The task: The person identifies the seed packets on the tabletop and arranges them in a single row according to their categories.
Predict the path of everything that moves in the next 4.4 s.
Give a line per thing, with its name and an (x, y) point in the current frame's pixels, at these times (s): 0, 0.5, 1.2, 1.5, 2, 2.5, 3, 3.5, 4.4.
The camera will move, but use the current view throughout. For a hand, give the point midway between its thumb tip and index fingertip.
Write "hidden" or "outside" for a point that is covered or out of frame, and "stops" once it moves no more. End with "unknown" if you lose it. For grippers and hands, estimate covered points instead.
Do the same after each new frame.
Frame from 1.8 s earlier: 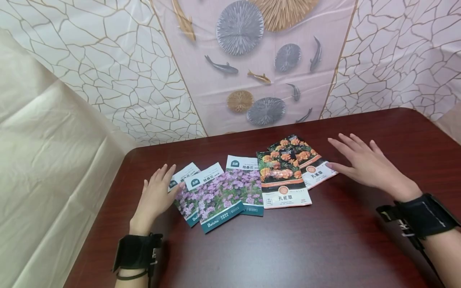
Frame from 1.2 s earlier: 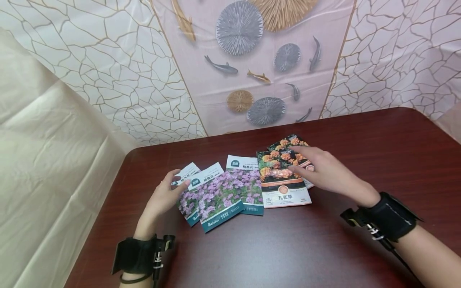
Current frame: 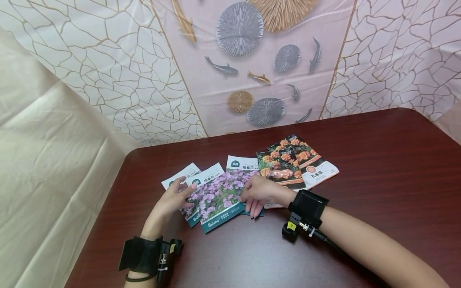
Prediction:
purple flower seed packet: (215, 198) (214, 196) (216, 177) (216, 175) (212, 173) (186, 168) (158, 168) (137, 181) hidden
left hand: (196, 179) (196, 181) (202, 182) (205, 183) (199, 181) (175, 175) (146, 178) (121, 189) unknown
right hand: (245, 202) (244, 203) (246, 190) (247, 191) (245, 190) (253, 186) (264, 184) (267, 184) (259, 199)

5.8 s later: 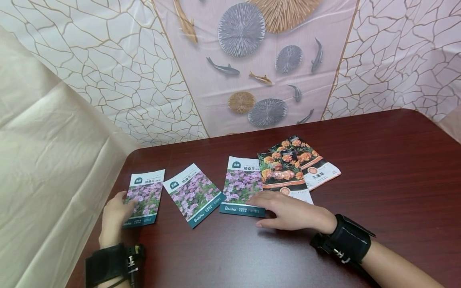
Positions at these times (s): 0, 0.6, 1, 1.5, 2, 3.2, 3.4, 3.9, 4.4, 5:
purple flower seed packet: (194, 194) (194, 194) (194, 194) (194, 194) (194, 194) (194, 195) (194, 195) (194, 191) (196, 188) (190, 180)
left hand: (136, 196) (166, 186) (185, 191) (198, 201) (199, 205) (200, 206) (200, 206) (193, 201) (187, 202) (185, 191)
right hand: (255, 213) (253, 207) (246, 194) (238, 185) (233, 186) (226, 196) (226, 196) (226, 194) (222, 190) (218, 189)

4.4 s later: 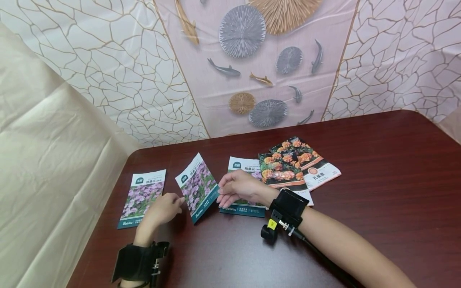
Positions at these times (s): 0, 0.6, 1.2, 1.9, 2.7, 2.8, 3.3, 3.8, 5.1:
purple flower seed packet: (197, 187) (191, 179) (192, 178) (186, 183) (184, 189) stops
left hand: (188, 201) (186, 191) (180, 185) (173, 186) (169, 194) (169, 195) (170, 197) (189, 194) (198, 199)
right hand: (223, 190) (219, 189) (222, 195) (235, 189) (251, 181) (251, 182) (250, 186) (249, 189) (250, 190)

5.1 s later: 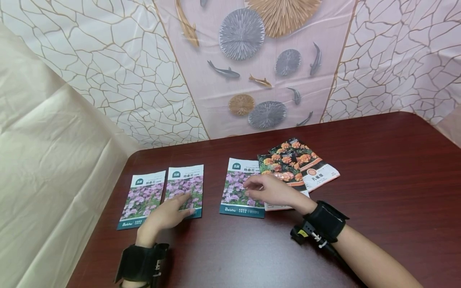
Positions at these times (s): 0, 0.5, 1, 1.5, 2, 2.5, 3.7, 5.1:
purple flower seed packet: (243, 187) (243, 187) (243, 187) (243, 187) (243, 187) (243, 189) (229, 165) (226, 183)
left hand: (198, 200) (207, 189) (221, 193) (225, 197) (228, 202) (229, 203) (217, 188) (211, 202)
right hand: (249, 190) (253, 186) (257, 185) (258, 198) (258, 200) (258, 199) (255, 191) (252, 189)

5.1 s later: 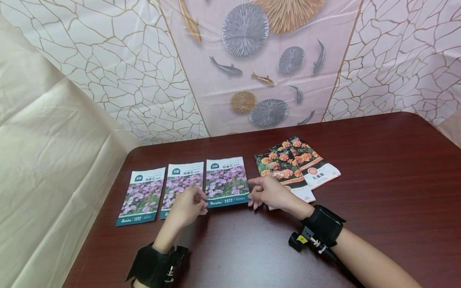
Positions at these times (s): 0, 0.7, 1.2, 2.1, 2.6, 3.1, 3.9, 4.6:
left hand: (212, 200) (213, 207) (213, 208) (227, 205) (255, 208) (276, 212) (278, 218) (273, 201)
right hand: (253, 187) (250, 197) (251, 199) (266, 180) (290, 164) (305, 167) (303, 173) (301, 166)

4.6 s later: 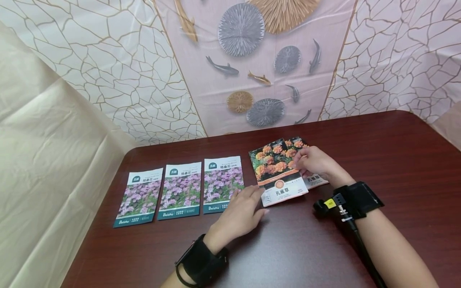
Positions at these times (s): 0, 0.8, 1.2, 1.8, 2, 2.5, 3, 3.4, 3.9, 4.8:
orange marigold seed packet: (277, 171) (267, 178) stops
orange marigold seed packet: (303, 163) (303, 163) (303, 163) (303, 163) (303, 163) (303, 163) (303, 163) (302, 163) (303, 163) (315, 166)
left hand: (271, 200) (273, 216) unknown
right hand: (298, 165) (288, 173) (290, 173) (301, 158) (308, 155) (318, 157) (325, 163) (328, 167) (330, 170) (342, 176)

